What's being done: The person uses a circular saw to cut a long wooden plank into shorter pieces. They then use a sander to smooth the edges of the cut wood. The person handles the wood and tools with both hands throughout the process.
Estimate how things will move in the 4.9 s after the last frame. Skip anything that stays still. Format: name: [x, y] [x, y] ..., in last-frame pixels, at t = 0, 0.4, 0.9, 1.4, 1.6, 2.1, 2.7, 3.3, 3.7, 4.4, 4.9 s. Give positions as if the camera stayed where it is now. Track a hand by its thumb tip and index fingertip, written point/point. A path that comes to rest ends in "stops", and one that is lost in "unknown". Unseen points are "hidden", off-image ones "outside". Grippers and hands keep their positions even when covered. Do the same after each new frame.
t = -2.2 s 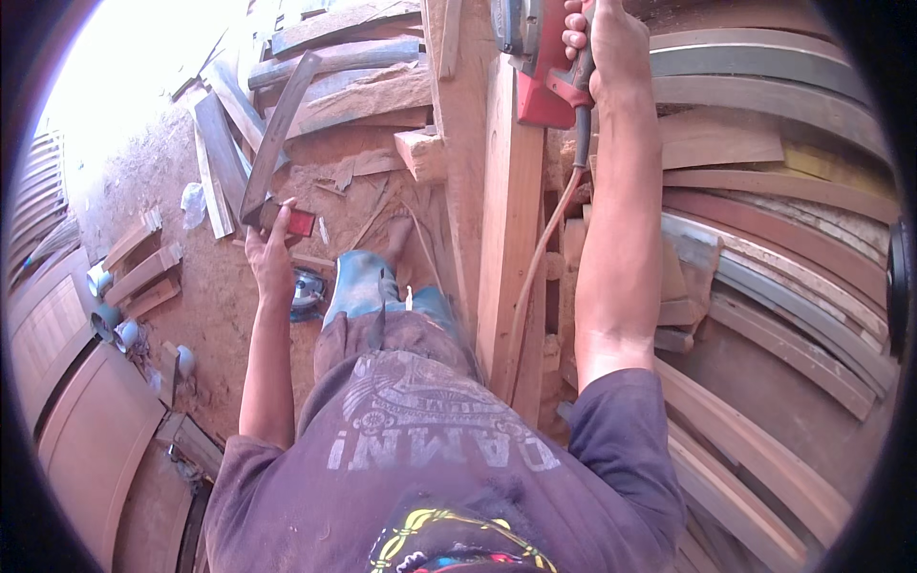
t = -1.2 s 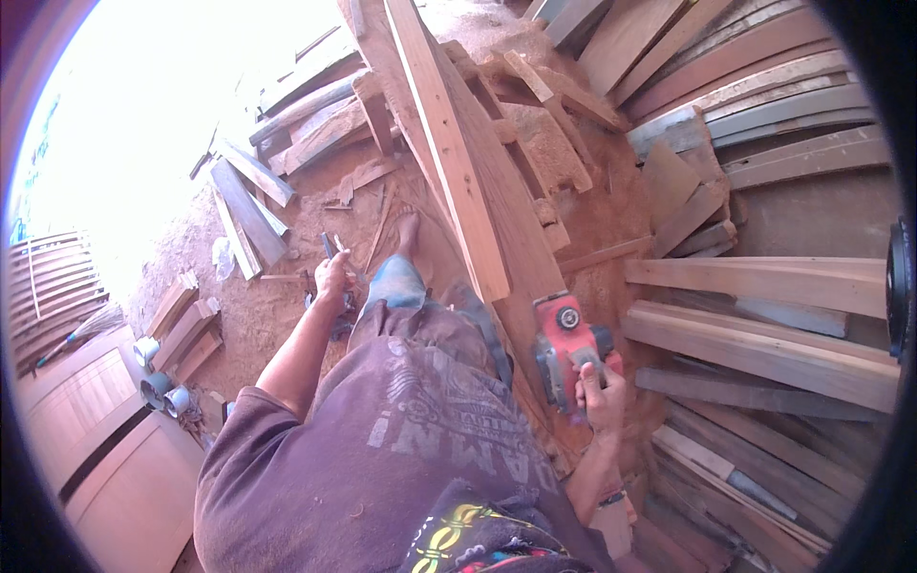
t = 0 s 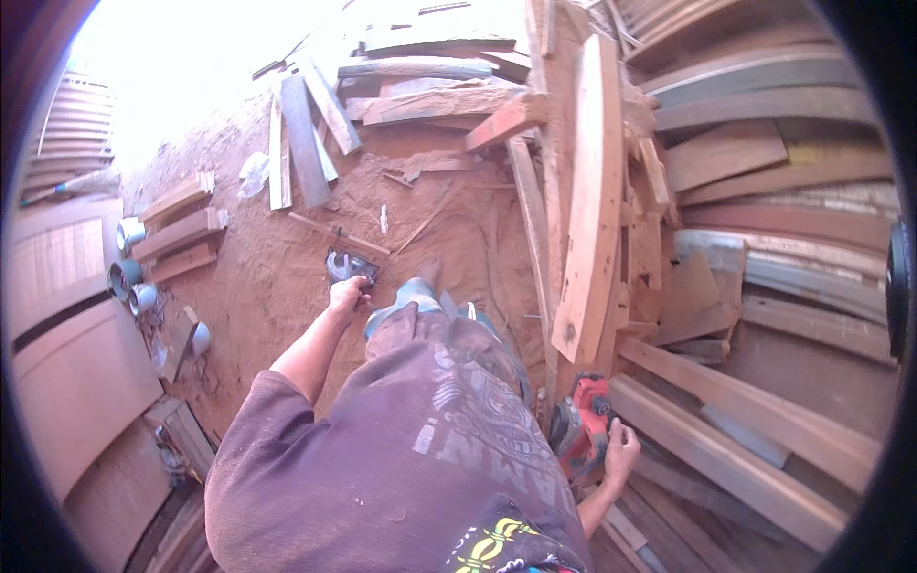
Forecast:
metal try square: [348, 266] [364, 303] [390, 264] [449, 242] [474, 270] [476, 224] [383, 186] [357, 229] [345, 99] [610, 38] [574, 107]
wooden plank with dark holes: [592, 201] [603, 196] [588, 206] [561, 199] [564, 203] [568, 199] [541, 167] [541, 165] [521, 186] [586, 200] [572, 230]
left hand: [364, 276]/[363, 284] [368, 288]/[366, 295] [388, 258]/[384, 264] [469, 260]/[461, 267] [491, 298]/[483, 291] [485, 299]/[455, 269] [415, 204]/[400, 205] [392, 232]/[377, 242] [379, 132]/[360, 133] [603, 60]/[597, 39] [568, 138]/[567, 140]
right hand: [617, 420]/[610, 429] [578, 322]/[610, 307] [558, 308]/[559, 294] [540, 283]/[524, 275] [540, 284]/[519, 276] [518, 278]/[512, 267] [593, 239]/[585, 246] [648, 120]/[657, 121] [651, 232]/[653, 242] [571, 351]/[575, 374] [564, 338]/[573, 365]

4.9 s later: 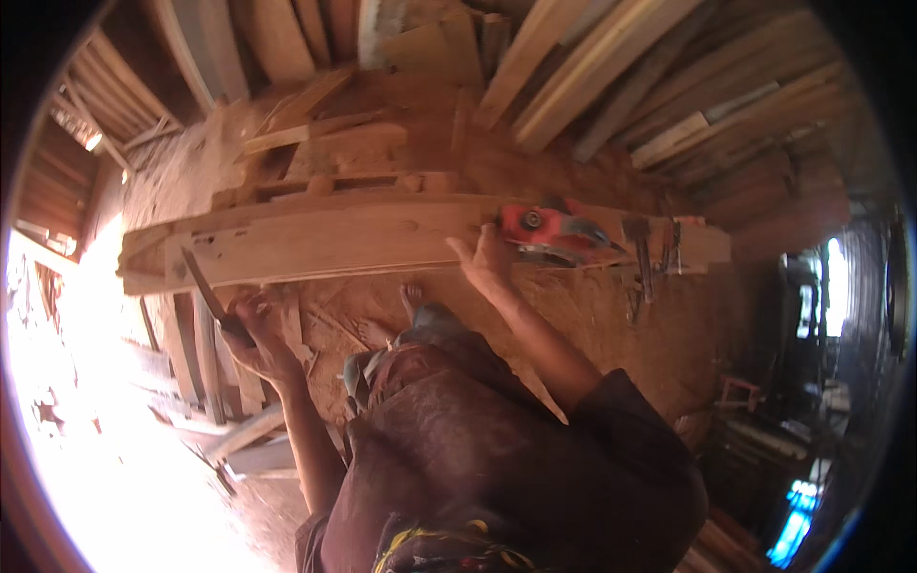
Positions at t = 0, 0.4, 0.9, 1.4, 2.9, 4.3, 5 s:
red electric planer: [556, 232] [556, 232] [556, 232] [556, 232] [556, 232] [541, 238] [599, 240]
metal try square: [211, 298] [303, 207] [563, 163] [597, 146] [685, 183] hidden [670, 219]
wooden plank with dark holes: [337, 241] [359, 238] [359, 238] [359, 238] [359, 238] [318, 249] [326, 248]
left hand: [240, 304]/[243, 294] [276, 262]/[292, 244] [454, 208]/[437, 206] [512, 180]/[480, 183] [610, 219]/[594, 213] [440, 271]/[410, 219] [451, 275]/[452, 218]
right hand: [450, 243]/[480, 228] [584, 241]/[588, 234] [619, 250]/[632, 231] [644, 243]/[668, 230] [625, 241]/[621, 208] [550, 229]/[552, 244] [615, 223]/[613, 236]

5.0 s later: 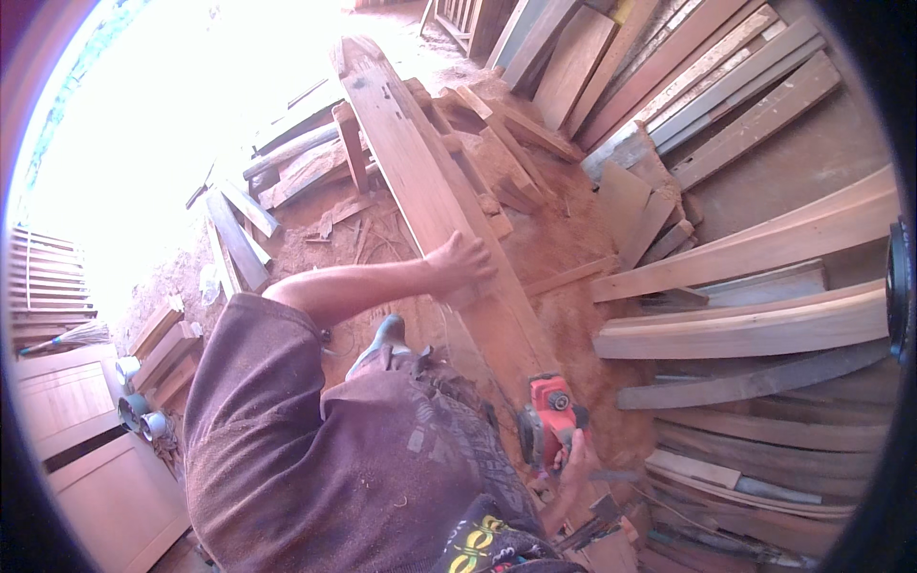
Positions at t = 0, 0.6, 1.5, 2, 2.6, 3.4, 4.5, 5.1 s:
red electric planer: [552, 420] [554, 420] [552, 419] [554, 424] [568, 444] stops
wooden plank with dark holes: [415, 172] [402, 158] [407, 168] [403, 170] [407, 165] [398, 157] [410, 172] [410, 172]
left hand: [442, 297]/[493, 270] [423, 269]/[477, 239] [438, 245]/[433, 253] [426, 246]/[422, 258] [434, 256]/[430, 264] [302, 326]/[307, 328] [333, 409]/[337, 412] [277, 420]/[283, 419]
right hand: [580, 432]/[565, 440] [586, 431]/[568, 445] [584, 428]/[563, 443] [581, 434]/[562, 448] [572, 367]/[574, 368] [451, 284]/[458, 284] [412, 351]/[417, 352] [378, 391]/[386, 389]

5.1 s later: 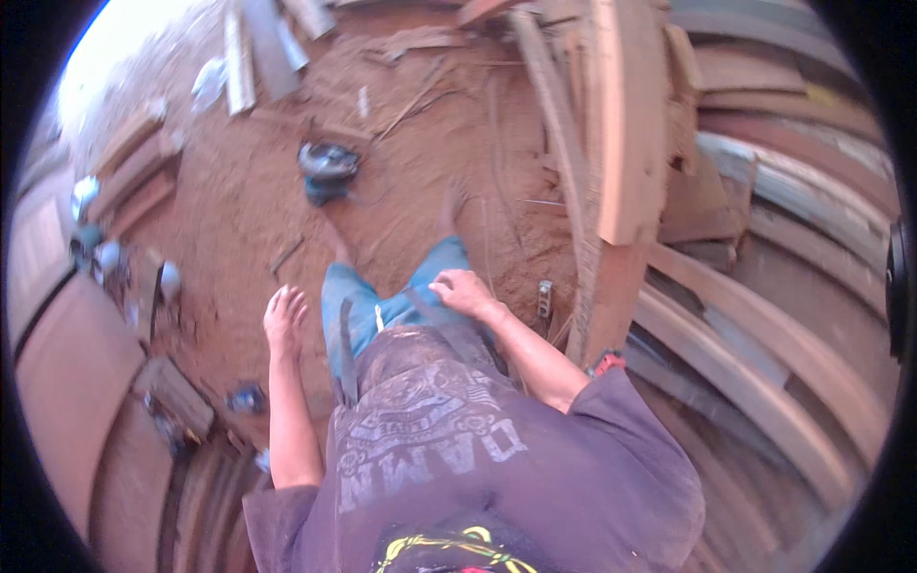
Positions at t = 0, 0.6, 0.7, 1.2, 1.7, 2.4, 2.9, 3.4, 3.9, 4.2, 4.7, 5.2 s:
metal try square: [615, 434] [615, 434] [615, 434] [643, 427] [667, 420] [688, 248] [653, 198] [639, 207] [665, 197] [694, 345] hidden hidden
wooden plank with dark holes: [632, 107] [632, 107] [632, 107] [632, 107] [632, 107] [632, 107] [615, 70] [630, 68] [624, 76] [616, 45] stops
left hand: [285, 291]/[288, 285] [383, 163]/[380, 163] [419, 135]/[416, 131] [370, 167]/[364, 166] [461, 154]/[452, 149] [540, 69]/[532, 56] [622, 30]/[627, 10] [628, 34]/[627, 12] [622, 35]/[632, 3] [463, 107]/[441, 78] [423, 208]/[415, 204] [415, 234]/[408, 229]
right hand: [432, 284]/[437, 281] [655, 330]/[646, 321] [649, 364]/[643, 354] [585, 412]/[575, 409] [659, 405]/[656, 397] [667, 256]/[635, 265] [631, 212]/[604, 233] [614, 220]/[598, 241] [639, 212]/[611, 223] [687, 343]/[658, 331] [595, 436]/[580, 426] [589, 441]/[573, 440]

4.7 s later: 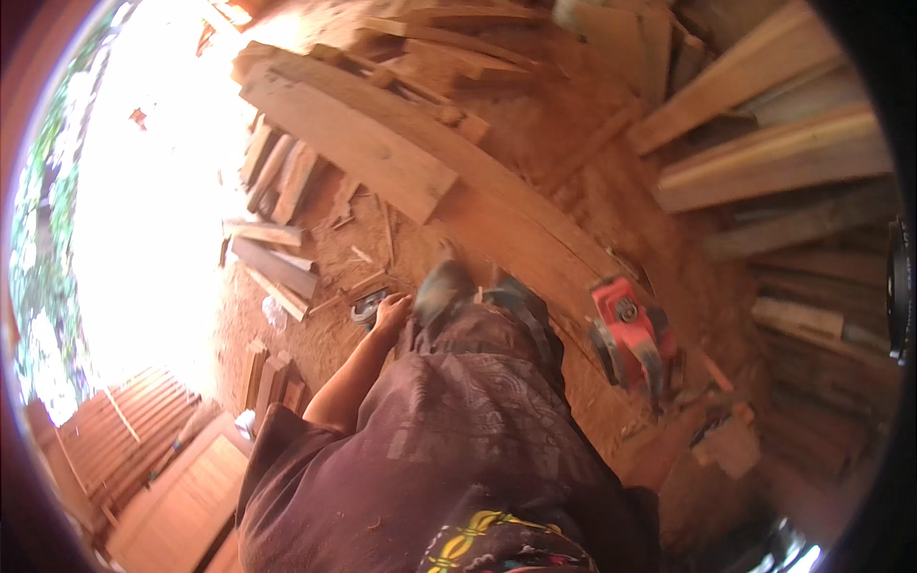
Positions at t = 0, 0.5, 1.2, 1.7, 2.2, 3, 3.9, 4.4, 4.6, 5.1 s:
blue and silver circular saw: [370, 307] [370, 307] [370, 307] [370, 307] [382, 314] [360, 369] [360, 344] [350, 318] [344, 313] [318, 326]
wooden saw guide with metal rod: hidden [349, 296] [349, 296] [349, 296] [349, 296] [353, 337] [297, 306] [293, 270] [291, 268] [273, 284]
left hand: [408, 295]/[409, 295] [411, 316]/[414, 315] [409, 379]/[410, 378] [438, 398]/[429, 399] [440, 405]/[436, 406] [430, 389]/[428, 390] [379, 363]/[385, 353] [368, 337]/[378, 331] [346, 336]/[366, 331] [317, 321]/[322, 325]
right hand: [736, 364]/[715, 365] [734, 375]/[720, 384] [457, 324]/[469, 333] [416, 343]/[424, 338] [410, 325]/[405, 308] [398, 383]/[404, 360] [369, 386]/[357, 352] [361, 364]/[348, 336] [347, 357]/[337, 330] [322, 377]/[319, 350]

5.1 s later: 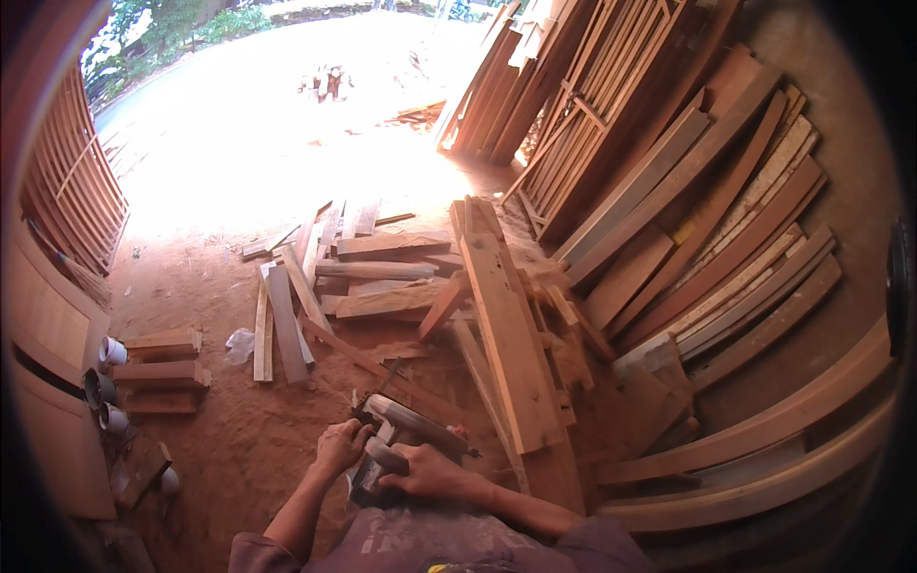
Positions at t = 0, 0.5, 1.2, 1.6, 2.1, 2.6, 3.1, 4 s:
blue and silver circular saw: [396, 441] [392, 429] [399, 418] [403, 417] [397, 418] [398, 429] [394, 437] [389, 446]
wooden saw guide with metal rod: [387, 375] [381, 357] [382, 347] [391, 345] [387, 344] [388, 349] [389, 365] [364, 370]
left hand: [370, 429]/[360, 432] [356, 410]/[345, 418] [361, 404]/[354, 415] [365, 402]/[368, 410] [371, 412]/[356, 402] [349, 405]/[360, 422] [345, 418]/[342, 429] [369, 362]/[342, 369]
right hand: [381, 481]/[385, 458] [373, 473]/[384, 449] [371, 466]/[383, 442] [374, 465]/[387, 441] [368, 461]/[382, 436] [372, 477]/[385, 457] [387, 463]/[393, 442] [387, 501]/[380, 482]

